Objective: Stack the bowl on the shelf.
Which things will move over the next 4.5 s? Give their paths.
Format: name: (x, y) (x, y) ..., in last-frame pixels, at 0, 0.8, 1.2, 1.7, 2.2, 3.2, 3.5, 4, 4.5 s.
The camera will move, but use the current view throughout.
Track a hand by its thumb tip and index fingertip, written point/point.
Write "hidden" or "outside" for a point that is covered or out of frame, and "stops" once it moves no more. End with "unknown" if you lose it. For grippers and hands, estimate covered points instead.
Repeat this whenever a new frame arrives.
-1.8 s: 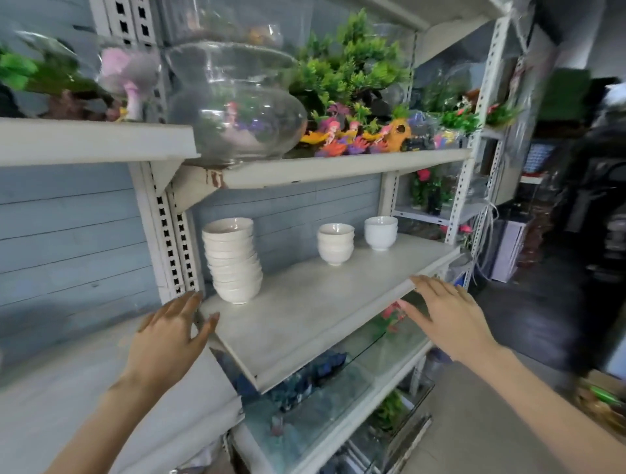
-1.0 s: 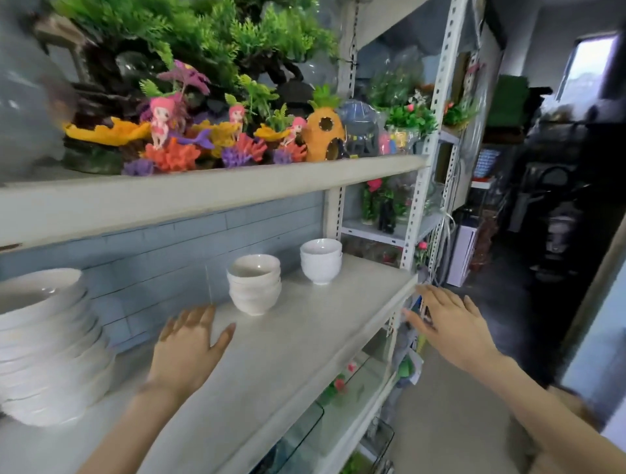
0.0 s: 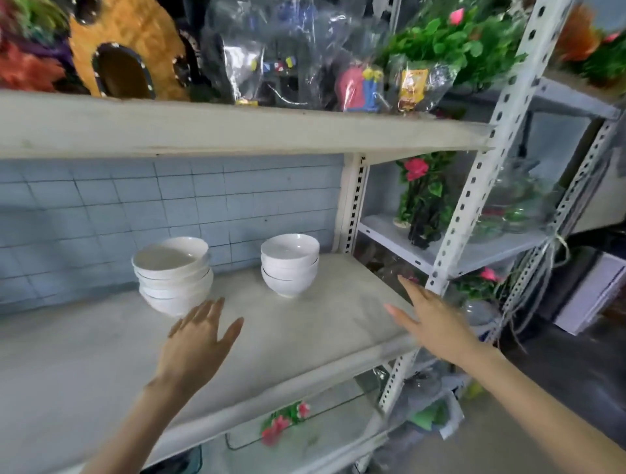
stack of three white bowls: (290, 264) (291, 260) (289, 263) (305, 231) (317, 260) outside outside outside hidden
left hand: (241, 315)/(222, 293) (295, 289)/(272, 249) (291, 294)/(270, 252) (313, 267)/(280, 218) (339, 302)/(292, 247) outside outside outside unknown
right hand: (385, 304)/(398, 271) (302, 281)/(310, 232) (304, 290)/(306, 233) (329, 255)/(327, 194) (355, 294)/(330, 221) outside outside outside unknown

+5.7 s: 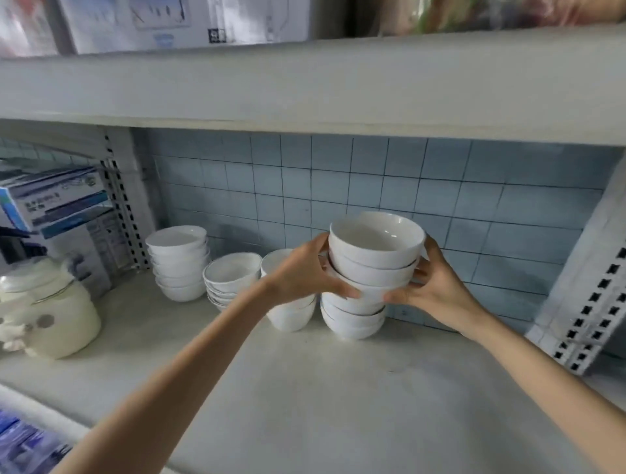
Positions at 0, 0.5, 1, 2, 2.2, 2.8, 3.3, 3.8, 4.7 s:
stack of three white bowls: (375, 254) (363, 265) (364, 264) (356, 267) stops
left hand: (354, 296)/(347, 245) (345, 296)/(341, 250) (347, 288)/(341, 246) (312, 313)/(303, 292) (338, 337)/(325, 312) outside/(587, 440) outside outside outside
right hand: (383, 301)/(402, 228) (365, 300)/(386, 242) (362, 300)/(384, 251) (530, 404)/(575, 379) outside unknown

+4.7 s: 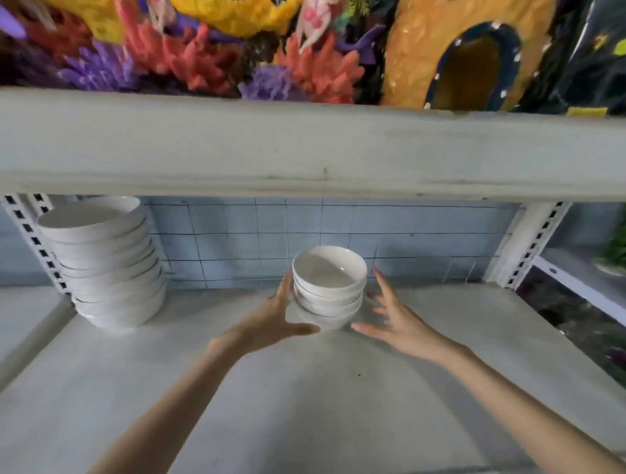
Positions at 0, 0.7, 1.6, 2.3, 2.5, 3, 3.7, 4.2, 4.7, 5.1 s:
stack of four cream bowls: (330, 285) (329, 283) (368, 313) outside hidden hidden outside outside outside outside
left hand: (320, 330)/(296, 266) (322, 329)/(305, 260) (373, 393)/(301, 281) outside unknown
right hand: (350, 326)/(374, 263) (334, 328)/(355, 257) (401, 401)/(421, 272) outside/(216, 440) unknown

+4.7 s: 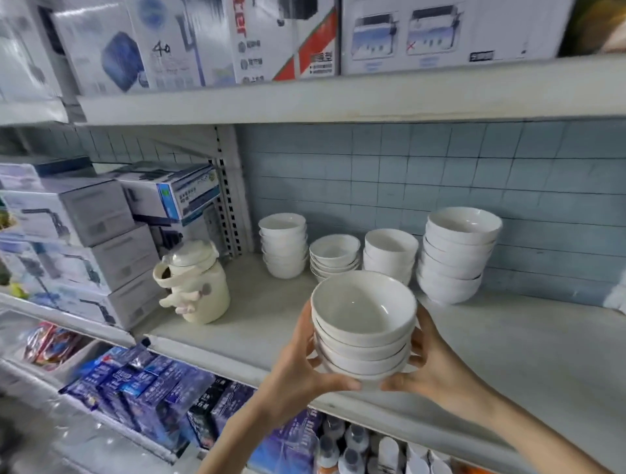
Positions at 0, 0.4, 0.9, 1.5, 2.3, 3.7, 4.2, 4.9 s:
stack of four cream bowls: (363, 325) (301, 294) (287, 274) stops
left hand: (362, 387)/(324, 294) (300, 334)/(273, 274) (284, 308)/(266, 263) (251, 272)/(247, 238) (379, 291)/(373, 259) outside outside outside
right hand: (380, 390)/(400, 291) (308, 336)/(320, 271) (291, 308)/(305, 253) (336, 286)/(360, 264) outside outside outside outside

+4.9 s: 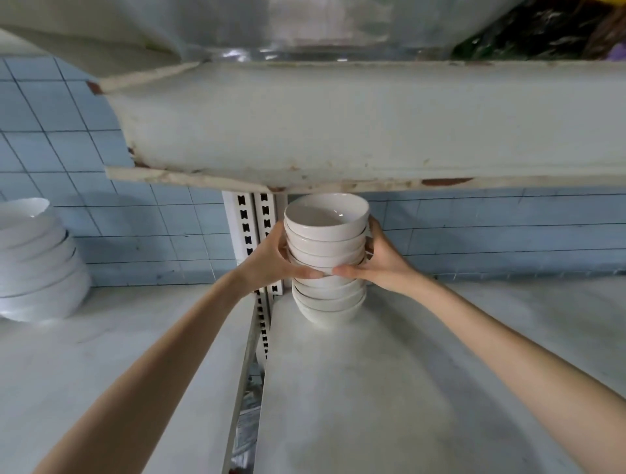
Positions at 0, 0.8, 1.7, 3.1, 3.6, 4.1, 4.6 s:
stack of four white bowls: (327, 233) (297, 222) (229, 328) hidden outside outside outside
left hand: (317, 281)/(308, 220) (288, 277)/(267, 199) (193, 416)/(194, 276) unknown
right hand: (330, 273)/(354, 212) (306, 267)/(334, 188) (172, 455)/(287, 287) unknown

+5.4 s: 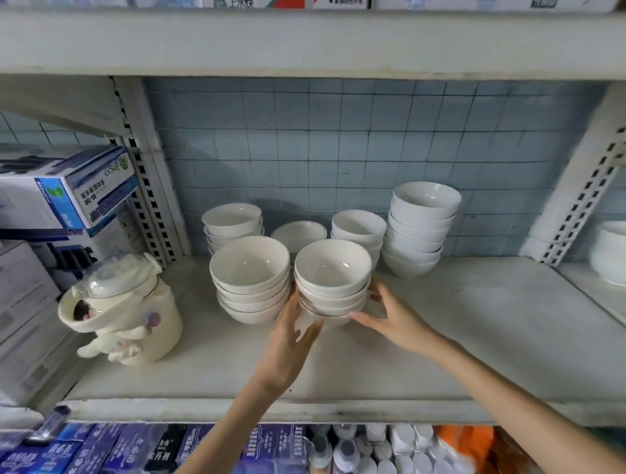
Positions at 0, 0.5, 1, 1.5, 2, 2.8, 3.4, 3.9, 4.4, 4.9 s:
stack of four white bowls: (610, 252) (610, 252) (610, 252) (610, 252) (610, 252) (610, 252) (610, 252) (616, 252) outside outside
left hand: (325, 322)/(309, 287) (313, 309)/(303, 283) (406, 329)/(372, 298) (616, 370)/(568, 326) outside outside outside/(604, 239) outside/(610, 230) outside outside
right hand: (348, 314)/(357, 275) (480, 329)/(500, 290) outside outside outside outside outside outside outside outside

